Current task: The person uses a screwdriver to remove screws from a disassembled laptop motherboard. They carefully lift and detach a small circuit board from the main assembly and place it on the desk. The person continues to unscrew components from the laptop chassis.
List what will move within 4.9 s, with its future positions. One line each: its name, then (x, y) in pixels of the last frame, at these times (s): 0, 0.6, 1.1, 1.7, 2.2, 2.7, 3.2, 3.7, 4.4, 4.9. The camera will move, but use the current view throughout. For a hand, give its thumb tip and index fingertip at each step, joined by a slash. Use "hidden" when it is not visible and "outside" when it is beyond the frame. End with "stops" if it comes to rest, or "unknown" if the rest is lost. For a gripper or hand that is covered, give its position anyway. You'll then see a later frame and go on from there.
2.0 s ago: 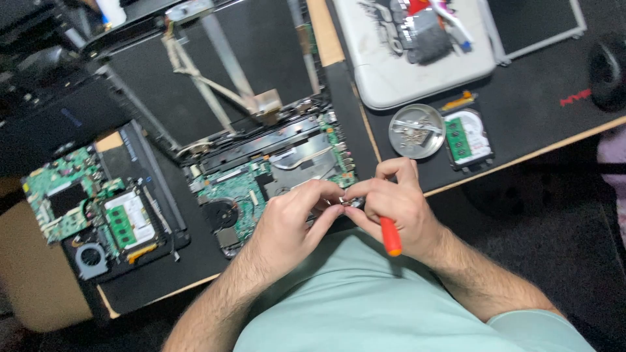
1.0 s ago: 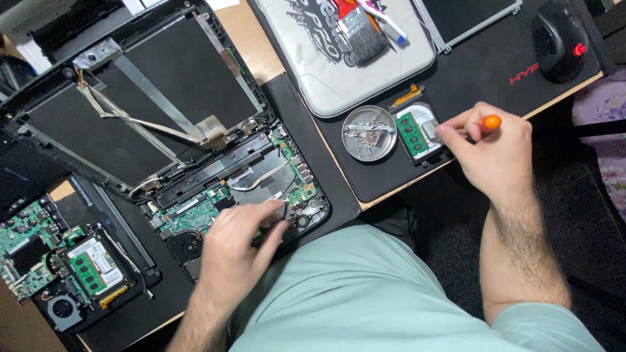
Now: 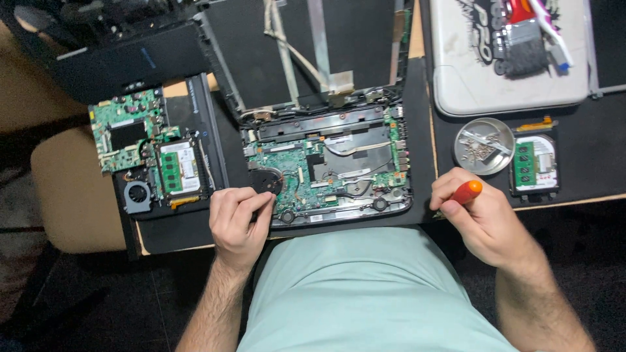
red and orange screwdriver: (465, 194) (457, 195) (426, 169) (423, 169) (423, 170) (412, 170) (382, 172) (384, 174) (385, 177) (384, 168)
left hand: (272, 193)/(268, 195) (290, 198)/(282, 204) (368, 173)/(363, 174) (367, 171)/(361, 176) (367, 170)/(358, 177) (337, 187)/(331, 187) (348, 208)/(339, 189) (348, 203)/(340, 188) (346, 205)/(338, 191) (355, 213)/(345, 188)
right hand: (446, 201)/(434, 208) (435, 201)/(443, 193) (406, 171)/(441, 151) (401, 167)/(430, 154) (404, 168)/(431, 155) (388, 172)/(407, 149) (361, 177)/(373, 163) (364, 180)/(374, 166) (363, 181)/(375, 171) (365, 174)/(377, 157)

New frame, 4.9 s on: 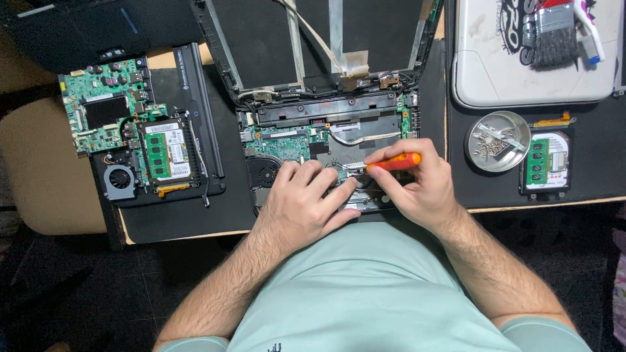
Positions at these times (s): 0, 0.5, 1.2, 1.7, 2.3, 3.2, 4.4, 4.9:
red and orange screwdriver: (395, 163) (375, 129) (378, 130) (441, 146) (458, 177) (452, 191) (566, 144) (464, 183)
short white ribbon cable: (361, 173) (361, 173) (361, 173) hidden hidden (406, 190) (523, 134) hidden
left hand: (362, 211)/(351, 183) (363, 215)/(351, 182) (365, 221)/(357, 184) (374, 174)/(366, 173) (373, 164)/(366, 171) (404, 184)/(398, 186) (344, 189)/(340, 191) (370, 183)/(357, 186)
right hand: (373, 169)/(388, 151) (365, 143)/(367, 102) (365, 146)/(367, 101) (420, 150)/(451, 117) (438, 172)/(476, 156) (409, 190)/(427, 184) (522, 133)/(550, 124) (453, 179)/(451, 174)

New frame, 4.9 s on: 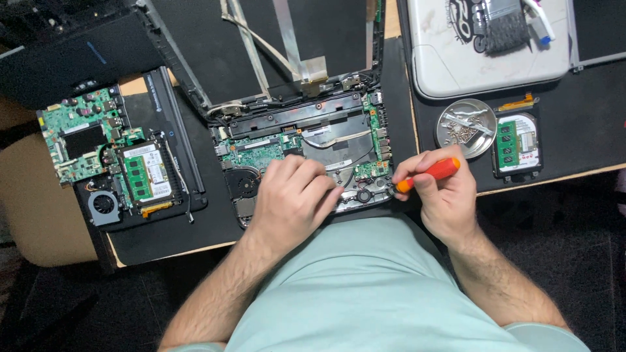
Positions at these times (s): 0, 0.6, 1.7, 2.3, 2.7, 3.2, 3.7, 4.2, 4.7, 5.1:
red and orange screwdriver: (430, 174) (418, 167) (376, 166) (364, 172) (367, 172) (363, 175) (438, 173) (421, 181) (412, 192) (411, 194)
left hand: (340, 183)/(329, 187) (353, 169)/(348, 170) (315, 184)/(315, 181) (319, 186)/(317, 182) (319, 186)/(319, 183) (319, 185)/(319, 183) (326, 185)/(324, 179) (359, 172)/(357, 171) (363, 166)/(358, 168) (364, 165)/(358, 167)
right hand: (418, 171)/(418, 167) (389, 176)/(425, 146) (353, 172)/(380, 149) (346, 177)/(363, 166) (347, 176)/(365, 167) (344, 177)/(360, 171) (410, 174)/(452, 146) (391, 180)/(426, 167) (384, 185)/(412, 184) (384, 186)/(410, 186)

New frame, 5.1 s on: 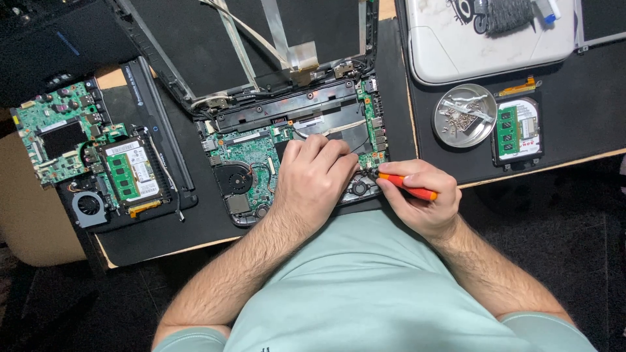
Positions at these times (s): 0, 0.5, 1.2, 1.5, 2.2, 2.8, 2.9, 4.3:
red and orange screwdriver: (407, 187) (405, 189) (405, 192) (405, 192) (410, 174) (424, 175) (423, 176) (408, 188)
right hand: (379, 179)/(406, 179) (378, 179)/(404, 183) (379, 181)/(403, 186) (379, 182)/(404, 188) (384, 168)/(410, 167) (394, 168)/(425, 170) (393, 168)/(424, 171) (385, 175)/(403, 181)

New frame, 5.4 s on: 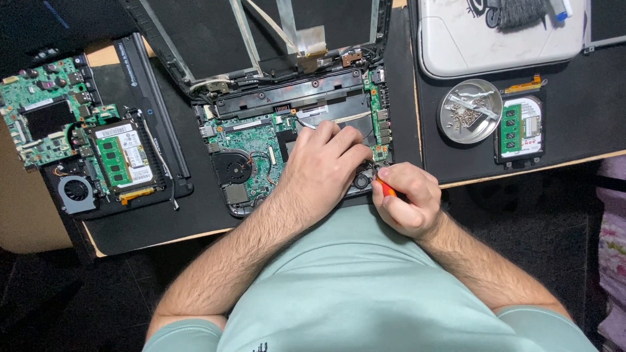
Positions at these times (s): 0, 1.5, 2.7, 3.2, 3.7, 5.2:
red and orange screwdriver: (384, 186) (425, 176) (434, 177) (404, 175) (392, 174) (392, 171)
left hand: (356, 155)/(360, 158) (361, 154)/(365, 156) (347, 159)/(367, 150) (349, 184)/(354, 170) stops
right hand: (376, 182)/(384, 202) (399, 165)/(424, 170) (406, 169)/(442, 166) (379, 174)/(411, 165) (373, 174)/(391, 158) (372, 187)/(380, 164)

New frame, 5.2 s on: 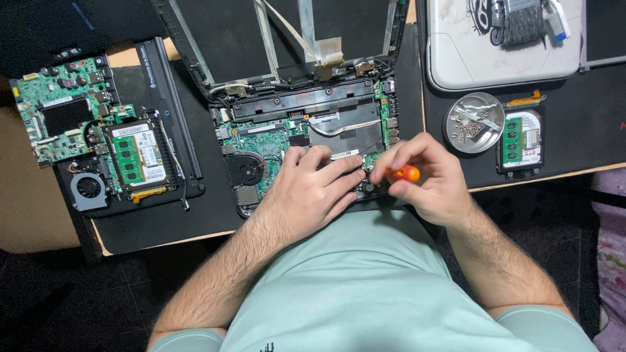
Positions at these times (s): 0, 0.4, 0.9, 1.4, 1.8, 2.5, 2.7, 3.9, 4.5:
red and orange screwdriver: (404, 174) (397, 174) (404, 162) (550, 130) (576, 135) (449, 118) (444, 146) (448, 153) (458, 172)
narrow green port circuit board: (388, 118) (388, 118) (388, 118) (388, 118) (388, 118) (388, 118) (388, 118) (398, 127) (409, 181)
left hand: (358, 191)/(361, 173) (358, 191)/(360, 172) (354, 185)/(360, 173) (356, 184)/(364, 173) (357, 182)/(366, 174) (359, 167)/(358, 157) (360, 166)/(357, 153) (370, 172)/(371, 163) (375, 173)/(377, 159)
right hand: (384, 189)/(391, 167) (385, 186)/(385, 165) (395, 170)/(396, 150) (505, 128)/(543, 117) (547, 126)/(561, 123) (420, 128)/(473, 88) (417, 155)/(467, 120) (413, 159)/(435, 154) (406, 179)/(436, 176)

